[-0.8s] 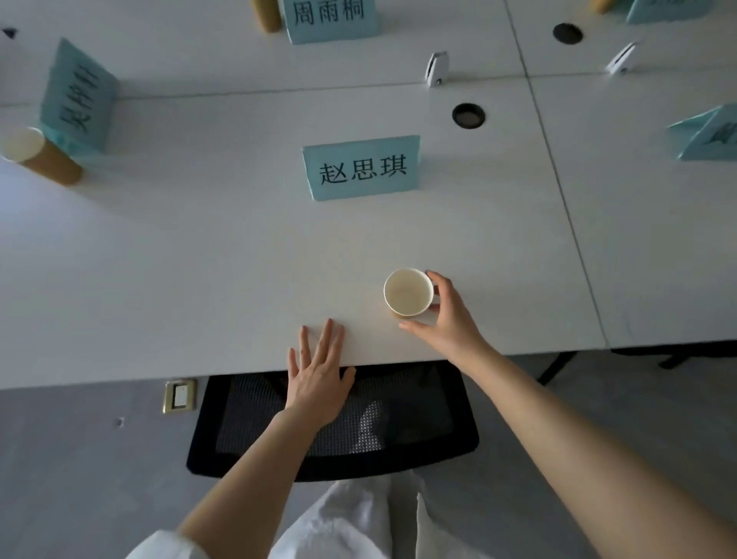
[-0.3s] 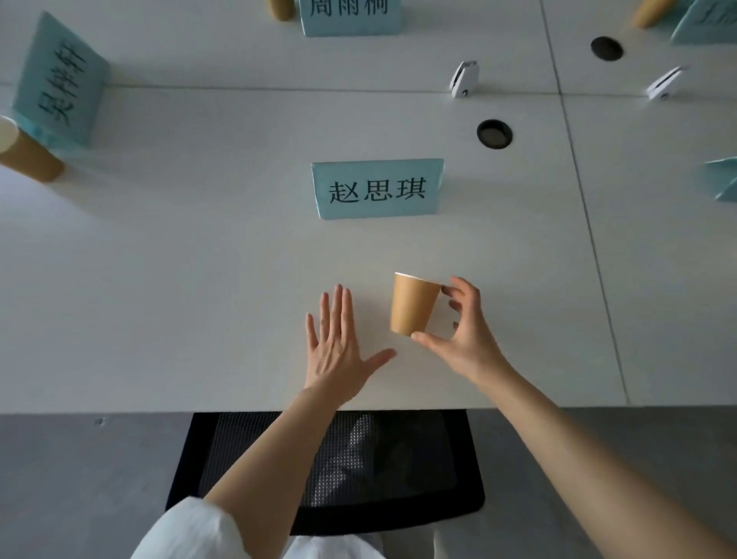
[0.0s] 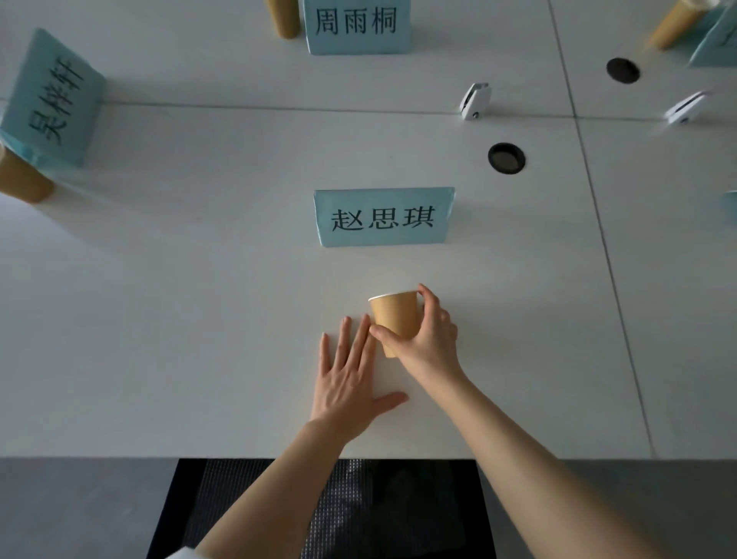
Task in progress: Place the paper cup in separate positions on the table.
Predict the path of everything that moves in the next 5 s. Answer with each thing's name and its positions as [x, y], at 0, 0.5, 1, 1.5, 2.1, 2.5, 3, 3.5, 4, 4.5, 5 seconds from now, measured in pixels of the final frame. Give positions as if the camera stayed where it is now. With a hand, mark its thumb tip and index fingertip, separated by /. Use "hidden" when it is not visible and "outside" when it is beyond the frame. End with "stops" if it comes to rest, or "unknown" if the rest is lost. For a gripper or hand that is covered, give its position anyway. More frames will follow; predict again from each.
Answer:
brown paper cup: [395, 318] [457, 271] [481, 208] [468, 219] stops
left hand: [405, 395]/[372, 325] [396, 376]/[368, 327] [388, 371]/[369, 326] [390, 375]/[369, 327] [590, 488]/[578, 444] outside outside outside outside outside outside
right hand: [373, 327]/[422, 284] [442, 280]/[475, 255] [458, 226]/[498, 204] [481, 303]/[502, 283] [720, 526]/[725, 501] outside outside outside outside outside outside

